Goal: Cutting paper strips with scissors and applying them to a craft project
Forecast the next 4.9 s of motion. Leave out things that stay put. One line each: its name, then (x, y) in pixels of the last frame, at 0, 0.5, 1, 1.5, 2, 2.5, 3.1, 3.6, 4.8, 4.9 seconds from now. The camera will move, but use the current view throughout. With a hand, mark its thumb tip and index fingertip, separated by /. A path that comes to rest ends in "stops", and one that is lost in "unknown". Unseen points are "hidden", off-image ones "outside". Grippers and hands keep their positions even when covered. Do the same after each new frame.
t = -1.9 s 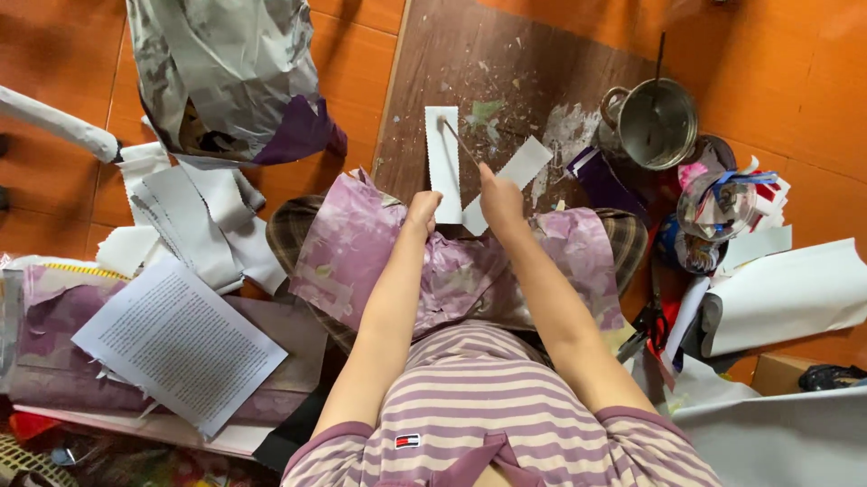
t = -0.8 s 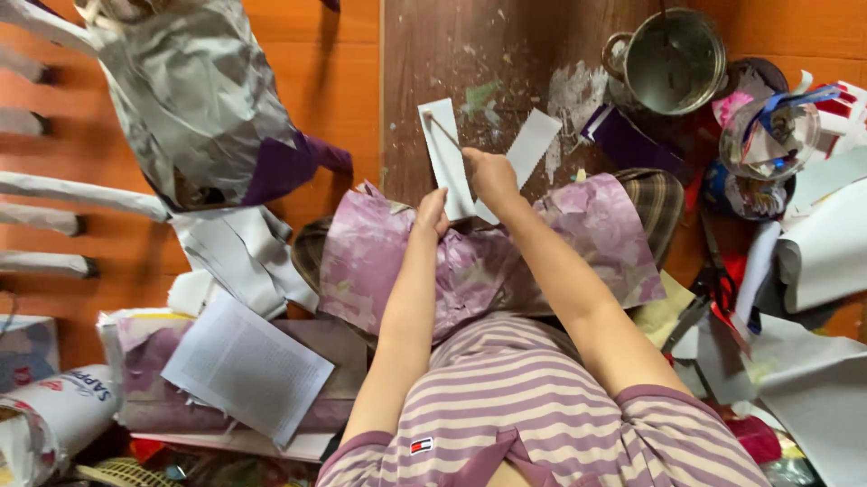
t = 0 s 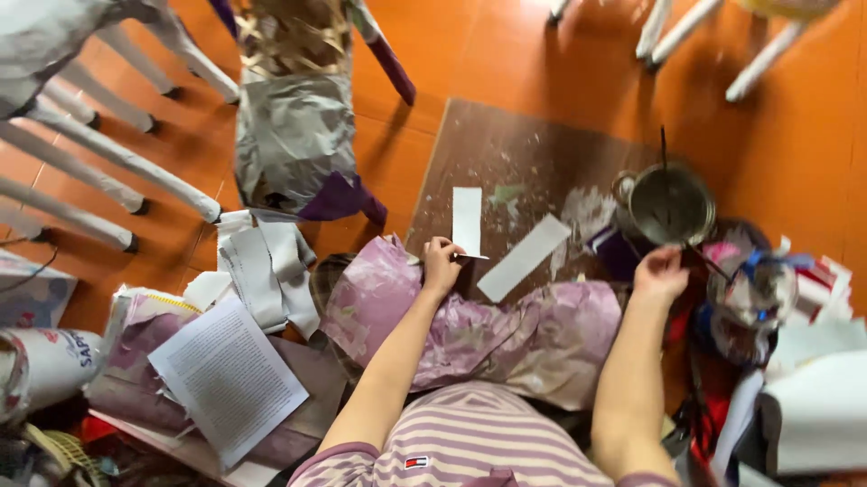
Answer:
wooden glue brush: (698, 253) (647, 233) stops
purple and white serrated paper strip: (467, 226) (421, 248) (230, 245) (254, 222) (277, 206) (297, 197) (290, 181) (294, 185) (288, 208) (288, 208)
paper-covered bamboo horse frame: (295, 101) (295, 101) (295, 101) (295, 101) (295, 101) (295, 101) (295, 101) (295, 101) (318, 139) (320, 143)
left hand: (463, 258)/(465, 255) (415, 250)/(413, 241) (184, 239)/(200, 241) (210, 206)/(230, 216) (236, 202)/(249, 198) (249, 193)/(249, 174) (264, 196)/(260, 168) (254, 191)/(265, 159) (321, 229)/(293, 194) (321, 213)/(293, 175)
right hand: (684, 253)/(674, 246) (453, 243)/(456, 226) (325, 225)/(327, 224) (333, 185)/(335, 182) (346, 185)/(354, 169) (365, 165)/(363, 139) (338, 180)/(351, 145) (355, 183)/(364, 148) (387, 224)/(389, 193) (381, 231)/(385, 200)

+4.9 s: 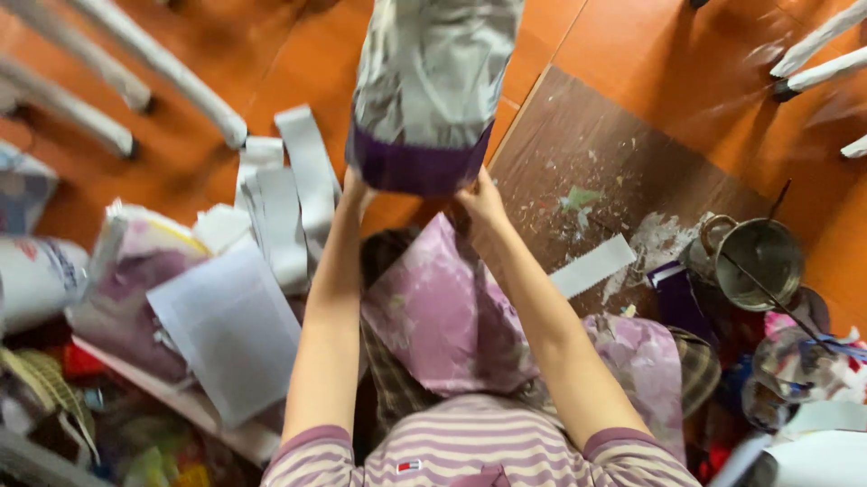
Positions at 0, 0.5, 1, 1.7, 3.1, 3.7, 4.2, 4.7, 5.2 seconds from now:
wooden glue brush: (769, 298) (769, 298) (769, 298) (769, 298) (732, 272) (576, 217) (535, 299) (581, 230) (597, 219)
purple and white serrated paper strip: (588, 269) (588, 269) (588, 269) (588, 269) (559, 239) (544, 234) (545, 224) (548, 224) (560, 235)
paper-covered bamboo horse frame: (433, 78) (400, 70) (393, 79) (399, 20) stops
left hand: (394, 154)/(373, 101) (420, 120)/(417, 82) (396, 146)/(395, 132) (486, 253)/(495, 241) (530, 262)/(523, 246) (526, 261)/(524, 255) (518, 245)/(513, 243) (524, 248)/(516, 246) (523, 256)/(524, 243)
right hand: (452, 191)/(466, 158) (441, 203)/(448, 164) (452, 196)/(454, 160) (427, 331)/(428, 299) (724, 313)/(716, 304) (594, 264)/(585, 244) (561, 343)/(551, 328) (595, 282)/(588, 256) (618, 269)/(610, 246)

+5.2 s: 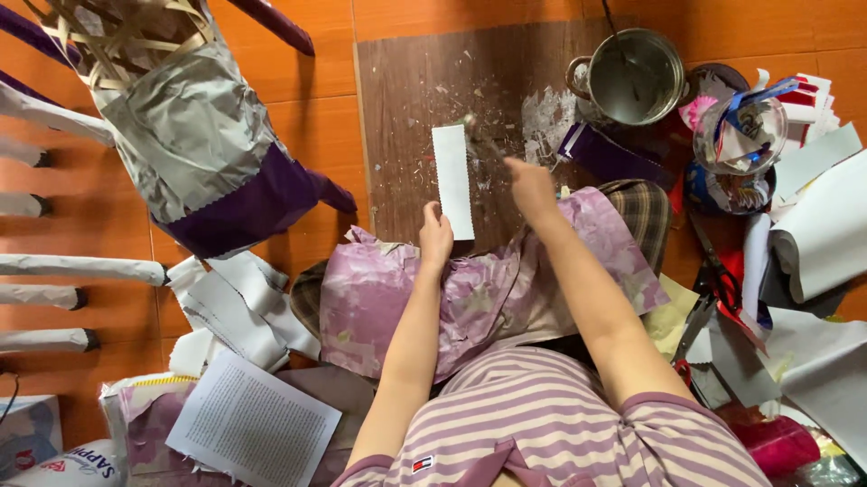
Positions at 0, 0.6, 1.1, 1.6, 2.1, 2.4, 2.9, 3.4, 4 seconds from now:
wooden glue brush: (488, 142) (601, 128) stops
purple and white serrated paper strip: (452, 183) (456, 169) (296, 257) (89, 260) (133, 224) (154, 216) (142, 215) (145, 197) (156, 198)
left hand: (444, 219)/(439, 206) (453, 207)/(456, 203) (244, 280)/(232, 279) (38, 293)/(19, 293) (76, 254)/(55, 227) (91, 253)/(100, 217) (78, 260)/(67, 222) (68, 248)/(74, 209) (189, 333)/(195, 337)
right hand: (524, 175)/(504, 160) (564, 176)/(555, 145) (374, 207)/(368, 199) (198, 192)/(204, 216) (207, 187)/(228, 205) (210, 183)/(212, 144) (228, 194)/(225, 135) (237, 180)/(226, 139) (373, 206)/(371, 186)

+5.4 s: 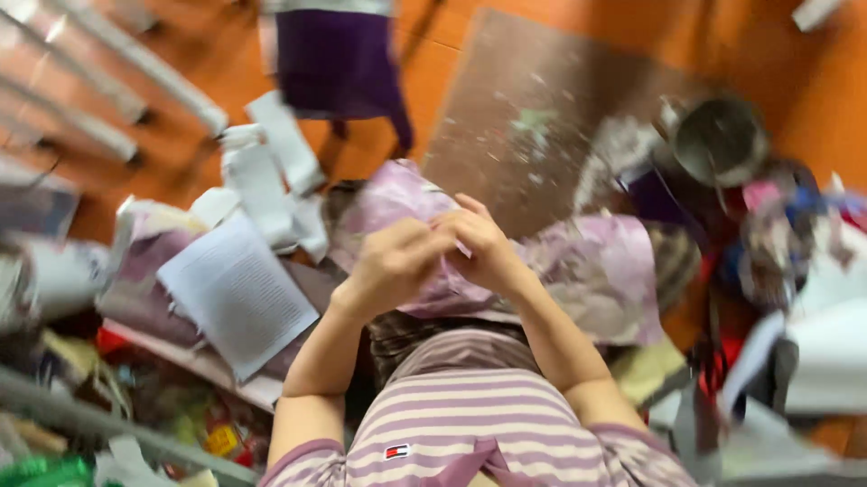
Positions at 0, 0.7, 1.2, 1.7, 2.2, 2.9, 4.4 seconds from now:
purple and white serrated paper strip: hidden (408, 208) (457, 214) (484, 206) (473, 218) (478, 226) (487, 247)
red-handled scissors: hidden (709, 366) (650, 386) (676, 409) (709, 418) (576, 358) (559, 226)
yellow paper sheet: (648, 368) (648, 368) (648, 368) (685, 383) (674, 369) stops
left hand: (444, 259)/(444, 232) (382, 169)/(396, 149) (433, 188)/(448, 160) (483, 207)/(476, 176) (472, 212)/(477, 170) (482, 228)/(486, 163) (485, 258)/(495, 215)
right hand: (444, 249)/(430, 231) (667, 307)/(665, 296) (610, 403)/(658, 384) (657, 406)/(675, 399) (698, 415)/(725, 408) (577, 394)/(548, 317) (513, 257)/(526, 228)

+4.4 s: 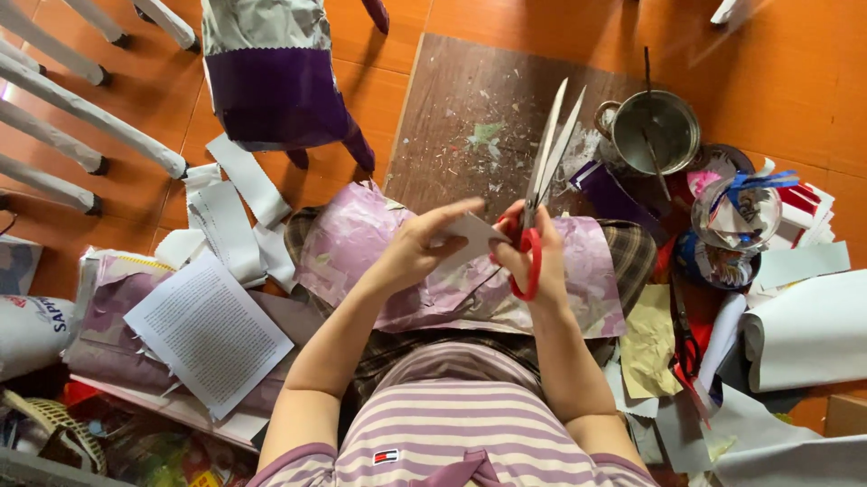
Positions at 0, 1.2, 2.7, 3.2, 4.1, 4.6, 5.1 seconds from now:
wooden glue brush: (657, 165) (657, 165) (657, 165) (657, 165) (682, 191) (653, 176) (504, 181)
purple and white serrated paper strip: (470, 238) (397, 229) (413, 260) (400, 245) (503, 219) (482, 188) (474, 197)
red-handled scissors: (535, 210) (499, 285) (488, 278) (559, 182) (577, 194) stops
left hand: (469, 248)/(475, 205) (416, 227)/(408, 185) (422, 268)/(432, 230) (418, 219)/(416, 203) (479, 231)/(479, 227) (467, 208)/(464, 203) (467, 220)/(457, 216)
right hand: (495, 247)/(505, 219) (533, 316)/(472, 300) (509, 268)/(477, 279) (534, 194)/(553, 177) (667, 225)/(672, 205) (638, 215)/(626, 211) (533, 221)/(523, 201)

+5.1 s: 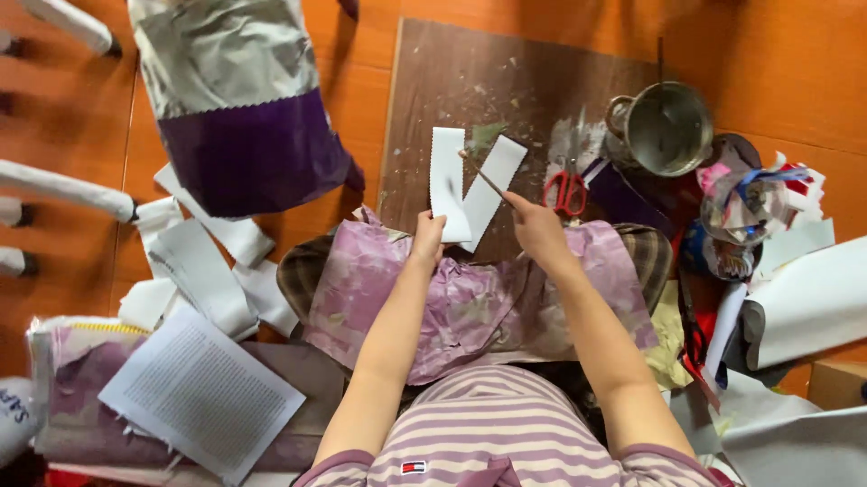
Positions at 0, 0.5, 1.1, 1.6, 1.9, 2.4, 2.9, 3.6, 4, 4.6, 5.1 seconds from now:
wooden glue brush: (485, 179) (451, 208) (496, 241) (438, 146) (544, 112) (671, 174) stops
purple and white serrated paper strip: (448, 184) (432, 180) (428, 163) (426, 181) (430, 171) (437, 177) (456, 189) (89, 142) (129, 112) (143, 102) (146, 100)
left hand: (444, 211)/(433, 206) (431, 214)/(430, 211) (425, 192)/(423, 194) (426, 208)/(414, 202) (417, 225)/(423, 203) (428, 226)/(435, 215) (456, 201)/(451, 200) outside (37, 147)/(32, 103) (54, 145)/(63, 107) (77, 149)/(83, 114)
right hand: (517, 214)/(505, 194) (488, 242)/(476, 229) (524, 273)/(511, 253) (467, 189)/(451, 170) (540, 163)/(539, 148) (615, 176)/(602, 169) (490, 222)/(496, 169) (209, 87)/(210, 97) (201, 90)/(206, 91) (232, 85)/(208, 83) (213, 129)/(213, 69)

